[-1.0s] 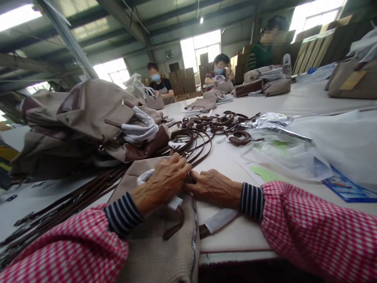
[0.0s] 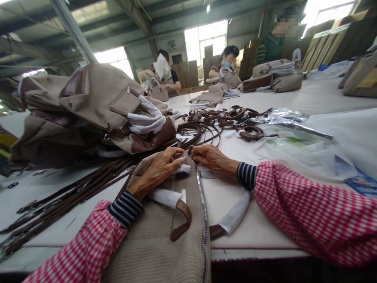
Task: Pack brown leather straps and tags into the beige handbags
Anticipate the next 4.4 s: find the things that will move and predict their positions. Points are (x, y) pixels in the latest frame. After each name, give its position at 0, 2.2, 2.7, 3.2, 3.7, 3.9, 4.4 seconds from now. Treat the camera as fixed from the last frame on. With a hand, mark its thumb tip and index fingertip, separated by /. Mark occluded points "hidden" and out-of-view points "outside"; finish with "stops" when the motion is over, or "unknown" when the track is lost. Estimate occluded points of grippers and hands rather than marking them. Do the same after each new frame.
beige corduroy handbag: (165, 226) (187, 224) (177, 220) (172, 199) (173, 194) (175, 193) (178, 192)
left hand: (185, 159)/(185, 153) (205, 202)/(202, 206) (191, 189)/(185, 197) (185, 184)/(191, 190) (184, 179)/(187, 177) (188, 185)/(192, 184) (192, 184)/(191, 184)
right hand: (196, 157)/(195, 160) (225, 210)/(230, 214) (226, 193)/(222, 196) (185, 175)/(190, 180) (195, 182)/(194, 179) (202, 190)/(201, 185) (255, 183)/(245, 181)

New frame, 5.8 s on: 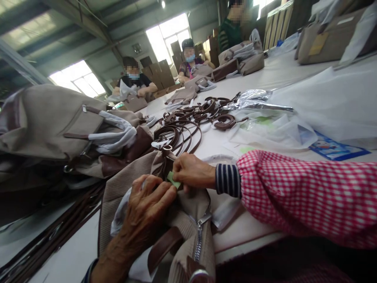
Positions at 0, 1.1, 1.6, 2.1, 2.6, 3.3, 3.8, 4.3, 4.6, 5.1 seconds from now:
beige corduroy handbag: (162, 220) (156, 196) (156, 198) (164, 230) (159, 206) (156, 202) (161, 194) (163, 198) (162, 202) (157, 210)
left hand: (171, 194)/(176, 194) (172, 192)/(183, 192) (170, 194)/(181, 195) (170, 190)/(173, 199) (171, 190)/(174, 198) unknown
right hand: (177, 179)/(177, 182) (176, 180)/(175, 180) (174, 181)/(177, 181) (184, 178)/(173, 177) (185, 189)/(179, 189) (191, 196)/(177, 185) (277, 125)/(278, 128) (307, 141)/(308, 147) (325, 157)/(328, 163) (293, 140)/(301, 147)

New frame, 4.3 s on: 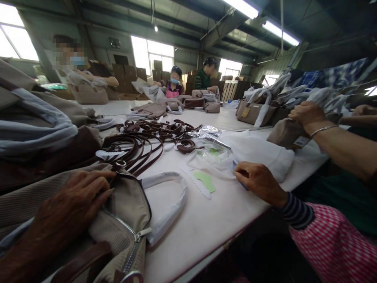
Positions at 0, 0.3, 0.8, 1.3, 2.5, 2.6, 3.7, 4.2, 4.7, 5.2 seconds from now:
beige corduroy handbag: (88, 232) (84, 238) (72, 253) (74, 248) (81, 277) (82, 273) (92, 268) (89, 266) (84, 266) (81, 275)
coiled brown leather strap: (186, 146) (186, 146) (186, 146) (186, 146) (185, 186) (188, 186) (188, 186) (188, 186) (176, 187) (163, 200)
left hand: (109, 191)/(108, 196) (109, 191)/(108, 197) (110, 186)/(107, 196) (110, 187)/(108, 195) (108, 188)/(105, 198) (108, 188)/(104, 199) (106, 190)/(107, 195) (106, 190)/(106, 196) (104, 188)/(102, 197) (99, 190)/(93, 200)
right hand: (236, 173)/(236, 178) (243, 186)/(245, 191) (229, 171)/(233, 177) (195, 153)/(197, 156) (186, 195)/(199, 198) (173, 179)/(184, 176) (152, 176)/(164, 171) (153, 174)/(163, 170) (138, 176)/(140, 176) (131, 193)/(131, 198)

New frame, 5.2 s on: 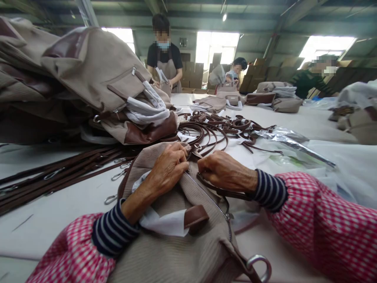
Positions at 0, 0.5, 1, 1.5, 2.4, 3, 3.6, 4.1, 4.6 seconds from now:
beige corduroy handbag: (177, 220) (177, 222) (177, 222) (177, 222) (177, 220) (177, 222) (173, 216) (171, 204) (169, 191)
coiled brown leather strap: (236, 193) (237, 194) (237, 195) (236, 195) (231, 192) (233, 186) (243, 177) (244, 173) (249, 194)
right hand: (208, 174)/(209, 179) (208, 173)/(208, 177) (206, 172)/(207, 177) (208, 173)/(208, 177) (204, 172)/(205, 176) (196, 175)/(197, 176) (198, 176)/(190, 179) (191, 175)/(189, 169) (206, 160)/(210, 162)

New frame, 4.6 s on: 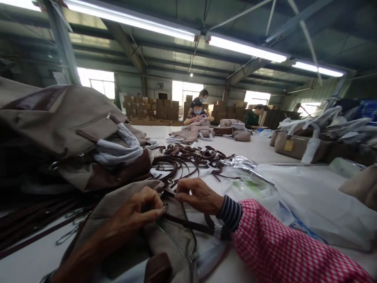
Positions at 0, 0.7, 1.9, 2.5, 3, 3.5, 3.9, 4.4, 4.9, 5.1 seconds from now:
beige corduroy handbag: (135, 244) (141, 274) outside (140, 277) outside outside (140, 278) (137, 275) outside outside
coiled brown leather strap: (215, 228) (206, 226) (210, 216) (214, 214) (218, 214) (214, 213) (216, 213) (218, 212) (224, 220) (222, 221)
left hand: (163, 207)/(159, 213) (161, 204)/(164, 205) (159, 206)/(160, 209) (159, 207)/(159, 213) (158, 209)/(158, 214) (159, 207)/(160, 210) (159, 208)/(159, 212) (160, 208)/(159, 212) (165, 258)/(177, 259) (164, 249)/(159, 260)
right hand: (176, 198)/(180, 199) (167, 189)/(169, 196) (162, 204)/(168, 214) (163, 203)/(170, 211) (161, 205)/(167, 215) (158, 203)/(164, 207) (158, 203)/(164, 210) (162, 207)/(169, 211) (235, 240)/(229, 236) (234, 237)/(227, 235)

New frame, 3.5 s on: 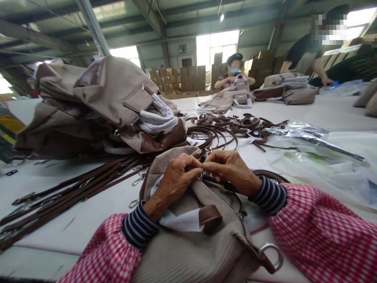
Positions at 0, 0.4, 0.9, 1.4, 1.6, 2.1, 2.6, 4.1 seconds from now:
beige corduroy handbag: (191, 220) (193, 217) (190, 214) (195, 227) (191, 223) (188, 227) (185, 228) (174, 207)
coiled brown leather strap: (266, 180) (268, 181) (270, 180) (276, 189) (272, 189) hidden hidden hidden
left hand: (201, 169)/(202, 172) (201, 170)/(201, 173) (202, 170)/(201, 173) (212, 208)/(223, 211) (210, 202)/(206, 208) (205, 201)/(200, 218) (171, 211)/(204, 207) (200, 202)/(205, 206)
right hand: (202, 164)/(207, 170) (201, 165)/(206, 172) (205, 168)/(211, 173) (291, 210)/(281, 204) (288, 206)/(278, 202) (215, 216)/(211, 209) (216, 206)/(211, 203) (197, 216)/(191, 208)

